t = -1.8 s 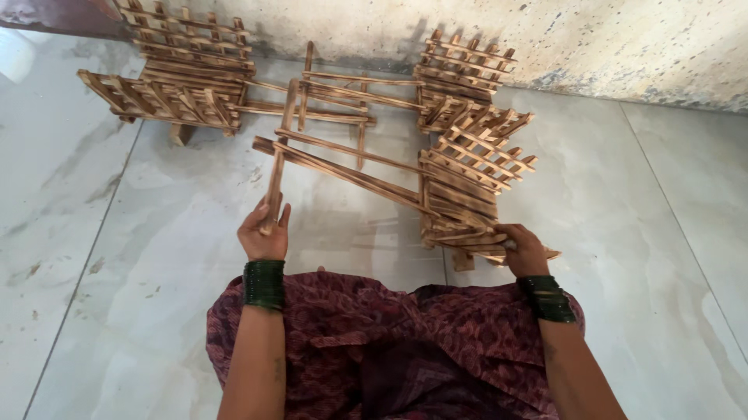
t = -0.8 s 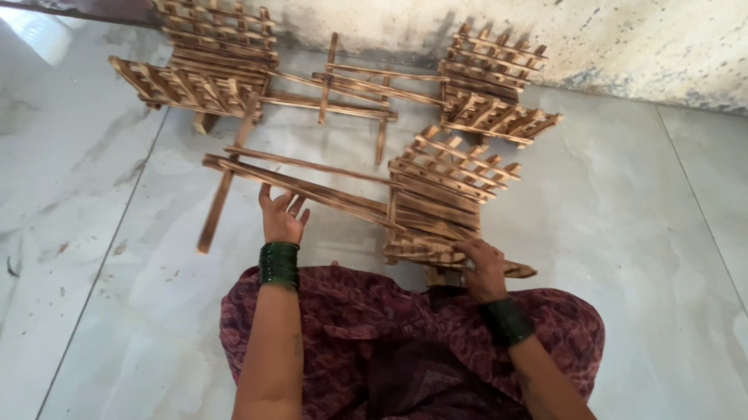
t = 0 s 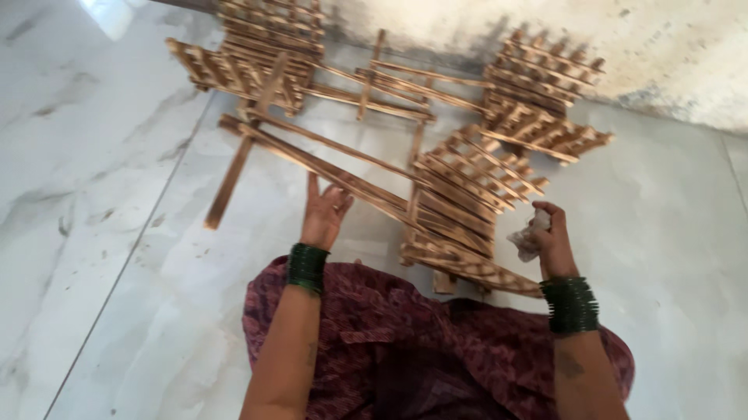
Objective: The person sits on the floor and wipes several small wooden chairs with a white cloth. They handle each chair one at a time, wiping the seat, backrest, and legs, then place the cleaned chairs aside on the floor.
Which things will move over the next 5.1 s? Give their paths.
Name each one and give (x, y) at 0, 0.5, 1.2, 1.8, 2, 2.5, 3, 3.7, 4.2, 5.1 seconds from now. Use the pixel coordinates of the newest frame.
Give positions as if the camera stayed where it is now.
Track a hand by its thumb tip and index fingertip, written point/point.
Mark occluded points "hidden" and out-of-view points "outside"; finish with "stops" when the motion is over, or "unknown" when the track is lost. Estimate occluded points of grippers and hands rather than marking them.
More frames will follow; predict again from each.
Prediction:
white cloth: (529, 236) (349, 132) (372, 160) (383, 164) (324, 139) (395, 168) (363, 83) (300, 101) (292, 110) (255, 86)
left hand: (336, 187)/(312, 163) (352, 200)/(330, 164) (352, 208)/(339, 175) (350, 208)/(341, 171) (349, 208)/(338, 172) (348, 206)/(340, 173) (354, 211)/(350, 177) (360, 216)/(354, 183) (354, 211)/(348, 179) (360, 210)/(355, 178)
right hand: (530, 232)/(536, 203) (346, 131)/(330, 100) (389, 159)/(365, 170) (394, 161)/(373, 164) (341, 134)/(310, 131) (403, 163)/(392, 174) (368, 82)/(356, 56) (318, 107)/(283, 97) (302, 108)/(269, 106) (268, 94)/(251, 106)

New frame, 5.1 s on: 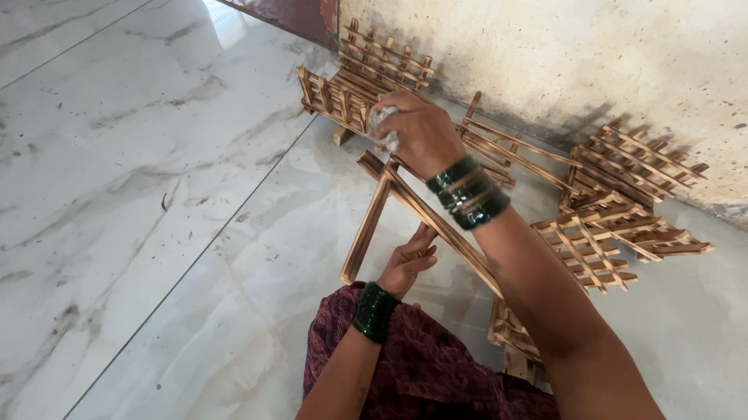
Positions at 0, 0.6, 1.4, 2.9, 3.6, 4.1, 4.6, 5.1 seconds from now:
small wooden cart with lattice sides and long shafts: (512, 289) (522, 278) (518, 271) (519, 284) (528, 279) (517, 282) (524, 277) (520, 281)
white cloth: (383, 126) (338, 264) (460, 258) hidden (443, 211) (481, 252) (418, 196) (423, 217)
left hand: (435, 257)/(437, 225) (428, 257)/(435, 232) (420, 266)/(424, 216) (421, 264)/(425, 217) (419, 265)/(425, 219) (415, 265)/(415, 217) stops
right hand: (392, 135)/(375, 142) (358, 271)/(328, 277) (477, 270)/(458, 273) (520, 313)/(513, 311) (447, 228)/(435, 222) (480, 254)/(478, 247) (418, 208)/(414, 192) (496, 279)/(485, 276)

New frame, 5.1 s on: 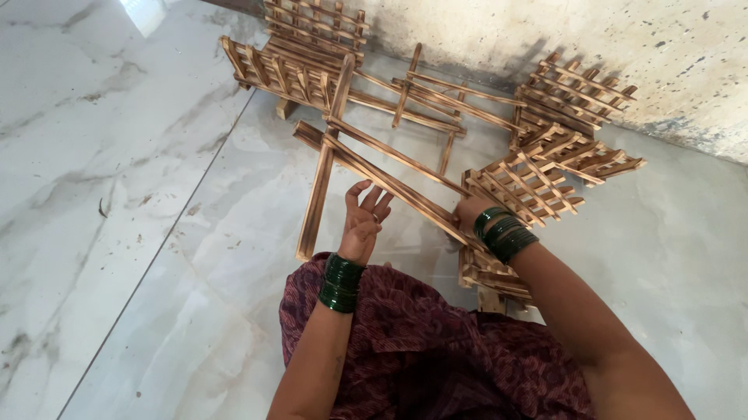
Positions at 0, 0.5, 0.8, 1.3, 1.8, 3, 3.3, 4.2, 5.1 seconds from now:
white cloth: (378, 175) (386, 196) (418, 204) (454, 222) (508, 225) (489, 212) (495, 221) (479, 266) (506, 267)
left hand: (377, 229)/(370, 182) (375, 230)/(369, 181) (372, 225)/(365, 180) (368, 220)/(361, 177) (369, 216)/(359, 176) (356, 218)/(346, 184) (354, 217)/(343, 184) (348, 211)/(343, 185) (351, 207)/(348, 181)
right hand: (459, 225)/(450, 225) (392, 181)/(384, 171) (428, 200)/(416, 194) (468, 213)/(449, 215) (525, 223)/(506, 213) (488, 213)/(480, 202) (509, 222)/(499, 223) (487, 263)/(470, 259) (520, 264)/(500, 261)

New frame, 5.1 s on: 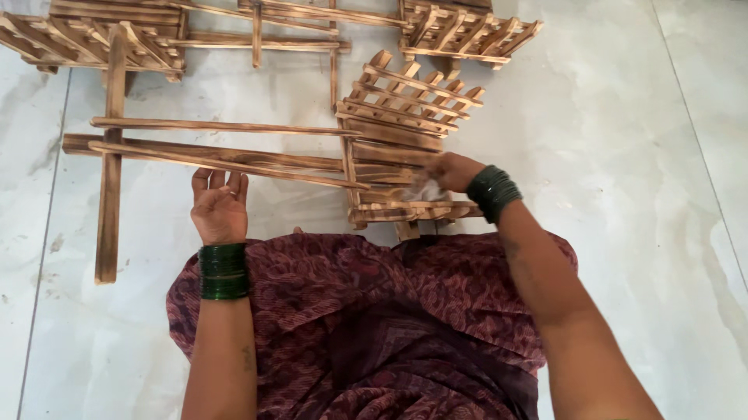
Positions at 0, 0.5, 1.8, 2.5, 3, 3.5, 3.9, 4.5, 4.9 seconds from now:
white cloth: (423, 189) (466, 191) (397, 229) (451, 213) (432, 214) (441, 206) (474, 221) (406, 225) (377, 224)
left hand: (224, 188)/(209, 158) (224, 187)/(209, 160) (218, 163)/(208, 148) (239, 158)/(211, 142) (236, 157)/(209, 139) (237, 156)/(209, 142) (237, 159)/(209, 144) stops
right hand: (436, 181)/(416, 185) (478, 187)/(471, 181) (400, 243)/(407, 218) (451, 218)/(465, 201) (430, 212)/(442, 190) (443, 196)/(457, 176) (493, 224)/(483, 207) (417, 250)/(409, 235) (387, 236)/(379, 228)

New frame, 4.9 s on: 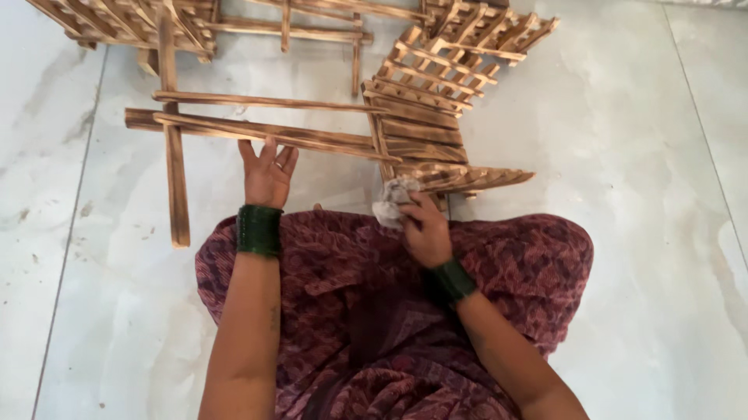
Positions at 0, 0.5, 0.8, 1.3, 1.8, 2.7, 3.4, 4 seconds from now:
white cloth: (395, 203) (420, 177) (365, 145) (349, 148) (259, 87) (181, 60) (151, 78) (191, 260)
left hand: (270, 134)/(244, 119) (272, 138)/(251, 115) (290, 149)/(257, 116) (293, 156)/(267, 117) (290, 155)/(263, 114) (295, 158)/(273, 115) (298, 167)/(279, 119) (290, 161)/(269, 121)
right hand: (404, 216)/(397, 207) (432, 191)/(428, 171) (360, 165)/(361, 146) (355, 160)/(347, 148) (282, 98)/(249, 67) (228, 75)/(176, 69) (189, 88)/(164, 96) (245, 267)/(206, 290)

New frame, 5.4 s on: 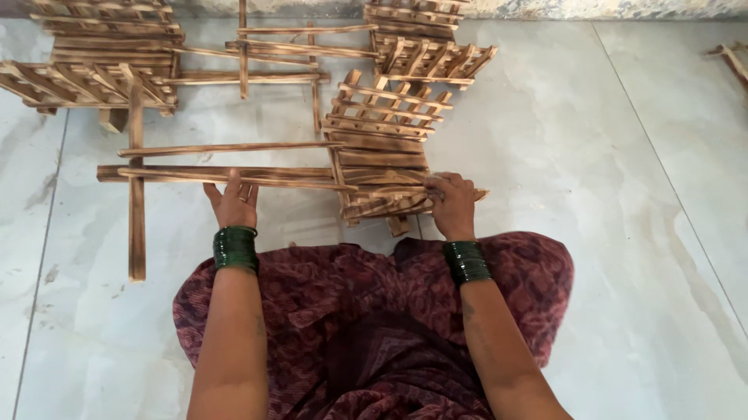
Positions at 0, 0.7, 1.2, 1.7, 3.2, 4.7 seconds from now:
small wooden cart with lattice sides and long shafts: (358, 166) (363, 161) (364, 148) (364, 160) (365, 154) (368, 156)
white cloth: (434, 190) hidden hidden (481, 184) (383, 153) (430, 157)
left hand: (234, 167)/(202, 167) (241, 170)/(205, 164) (254, 141)/(211, 129) (261, 151)/(218, 149) (271, 149)/(239, 143) (269, 156)/(236, 149)
right hand: (432, 196)/(428, 182) (432, 201)/(425, 189) (428, 197)/(423, 181) (481, 190)/(481, 174) (387, 153)/(383, 157) (420, 158)/(419, 153)

